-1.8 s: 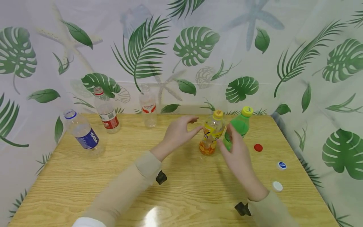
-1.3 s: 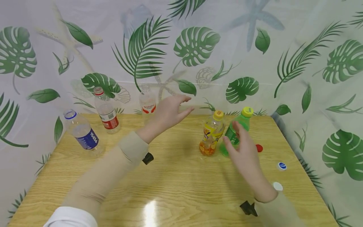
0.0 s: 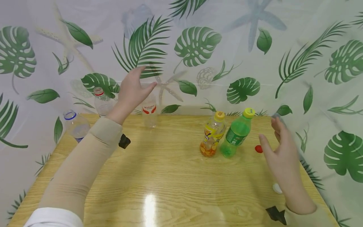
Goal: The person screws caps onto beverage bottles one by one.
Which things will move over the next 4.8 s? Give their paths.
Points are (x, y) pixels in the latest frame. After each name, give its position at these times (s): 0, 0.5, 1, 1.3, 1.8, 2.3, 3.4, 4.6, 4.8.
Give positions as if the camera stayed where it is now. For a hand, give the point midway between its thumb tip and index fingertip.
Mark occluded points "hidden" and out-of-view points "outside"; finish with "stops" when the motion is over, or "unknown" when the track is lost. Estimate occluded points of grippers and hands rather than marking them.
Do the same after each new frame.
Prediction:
left hand: (160, 78) (155, 89) (154, 96) (154, 99) (158, 104) (158, 105) (158, 107) (160, 106) (160, 103)
right hand: (267, 124) (279, 138) (292, 152) (291, 160) (284, 173) (276, 183) stops

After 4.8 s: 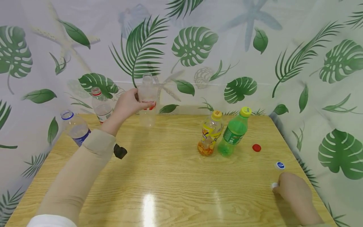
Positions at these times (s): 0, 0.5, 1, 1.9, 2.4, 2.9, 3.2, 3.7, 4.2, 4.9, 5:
clear plastic bottle with red and white label: (149, 102) (145, 88) (156, 93) (175, 116) (177, 128) (179, 140) (179, 143) (180, 149) stops
left hand: (158, 103) (157, 90) (166, 96) (182, 117) (185, 127) (187, 139) (187, 141) (188, 147) stops

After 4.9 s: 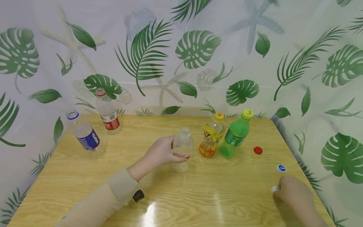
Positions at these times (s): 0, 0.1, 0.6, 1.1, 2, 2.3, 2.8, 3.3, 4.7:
white bottle cap: (275, 189) (275, 188) (276, 180) (276, 167) (257, 147) (246, 140) (219, 131) (198, 127) (183, 130)
right hand: (275, 186) (276, 184) (277, 175) (278, 166) (260, 149) (253, 143) (228, 135) (211, 131) (194, 134)

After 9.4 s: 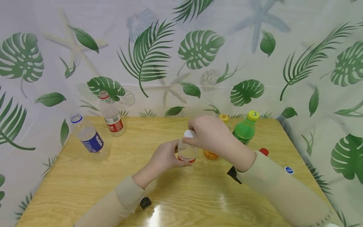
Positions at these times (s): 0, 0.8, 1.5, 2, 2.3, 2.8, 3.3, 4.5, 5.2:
clear plastic bottle with red and white label: (187, 153) (188, 153) (188, 153) (188, 153) (188, 153) (187, 153) (188, 154) (192, 136) (195, 136)
white bottle cap: (189, 134) (190, 134) (190, 134) (190, 134) (190, 134) (190, 135) (189, 135) (193, 117) (196, 117)
left hand: (195, 152) (195, 151) (195, 151) (194, 151) (195, 151) (193, 151) (193, 152) (195, 138) (198, 137)
right hand: (195, 138) (196, 146) (197, 150) (197, 151) (197, 151) (196, 151) (197, 152) (202, 137) (205, 139)

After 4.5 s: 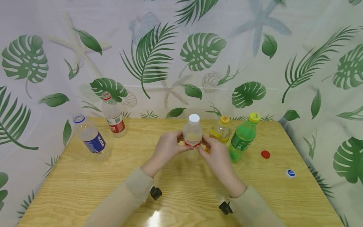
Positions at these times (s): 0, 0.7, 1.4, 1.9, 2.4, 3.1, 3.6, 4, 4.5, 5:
white bottle cap: (194, 118) (197, 118) (203, 117) stops
left hand: (196, 140) (199, 138) (201, 137) (201, 138) (201, 138) (201, 137) (199, 130) (198, 125) (185, 113) (161, 102)
right hand: (203, 138) (206, 141) (207, 143) (207, 142) (208, 143) (210, 140) (212, 139) (214, 136) (224, 130) (236, 129)

